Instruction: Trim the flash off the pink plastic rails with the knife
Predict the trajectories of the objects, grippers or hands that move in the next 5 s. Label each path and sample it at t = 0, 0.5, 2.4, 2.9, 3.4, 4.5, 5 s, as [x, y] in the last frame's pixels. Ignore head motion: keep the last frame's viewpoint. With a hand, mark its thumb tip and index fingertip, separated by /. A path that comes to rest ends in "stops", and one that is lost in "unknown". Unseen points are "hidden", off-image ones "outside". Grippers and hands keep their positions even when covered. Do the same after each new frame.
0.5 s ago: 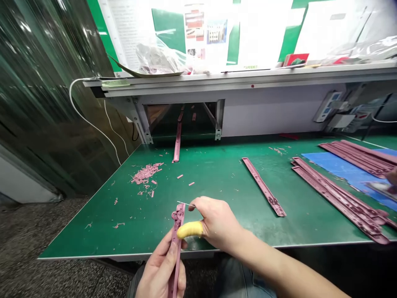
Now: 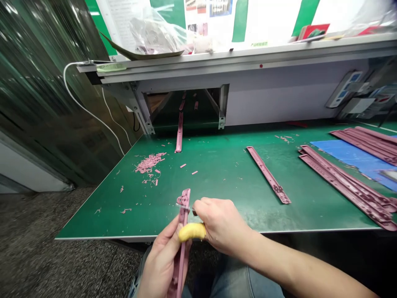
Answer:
red-handled trimming knife: [195, 211] hidden [221, 195] [185, 274] [188, 259] [191, 249] [203, 285]
pink plastic rail with rounded end: [182, 247] [161, 243] hidden [81, 257] outside [19, 297] [74, 240]
left hand: [183, 223]/[184, 213] [166, 198]/[169, 187] unknown

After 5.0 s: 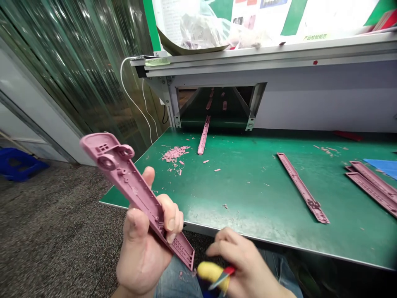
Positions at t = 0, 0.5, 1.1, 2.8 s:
red-handled trimming knife: [226, 275] [247, 249] [251, 260] [222, 237]
pink plastic rail with rounded end: [141, 199] [184, 208] [175, 257] [210, 274]
left hand: [126, 210]/[144, 172] [181, 205]/[156, 183] [179, 250]/[214, 242] [188, 268]/[204, 237]
right hand: [208, 267]/[210, 259] [211, 259]/[214, 253] [248, 297]/[231, 253] [218, 244]/[224, 240]

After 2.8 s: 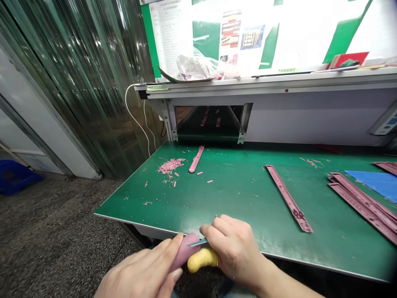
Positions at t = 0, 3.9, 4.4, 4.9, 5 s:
red-handled trimming knife: [205, 242] [192, 221] [195, 224] [202, 212] [207, 213]
pink plastic rail with rounded end: [180, 255] [270, 188] stops
pink plastic rail with ribbed grip: [197, 159] hidden hidden [173, 211] [178, 216]
right hand: [199, 246]/[208, 245] [198, 229]/[186, 213] [196, 226]/[187, 212] [202, 217]/[196, 219] [197, 218]/[198, 218]

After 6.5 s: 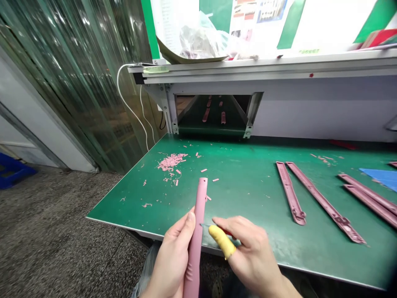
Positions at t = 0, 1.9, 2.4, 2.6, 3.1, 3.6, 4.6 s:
red-handled trimming knife: [214, 226] [217, 212] [213, 214] [214, 214] [213, 279] [205, 275] [232, 231]
pink plastic rail with ribbed grip: [196, 240] [192, 239] [197, 241] [187, 238] [161, 230] [142, 240] hidden
left hand: [197, 212]/[200, 206] [191, 223]/[196, 215] [194, 238]/[197, 225] unknown
right hand: [216, 234]/[212, 224] [206, 218]/[203, 223] [205, 221]/[200, 232] [207, 222]/[203, 228] [207, 282]/[196, 267] [201, 280]/[193, 281] [229, 250]/[226, 255]

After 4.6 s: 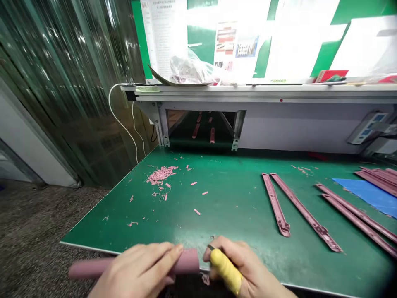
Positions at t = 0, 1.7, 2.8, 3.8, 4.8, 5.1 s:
red-handled trimming knife: [216, 250] [199, 264] [202, 275] [182, 289] outside outside
pink plastic rail with ribbed grip: hidden [170, 280] [145, 242] [164, 249] [158, 250] [163, 249]
right hand: [212, 272]/[211, 277] [198, 266]/[206, 273] outside/[180, 279] outside unknown

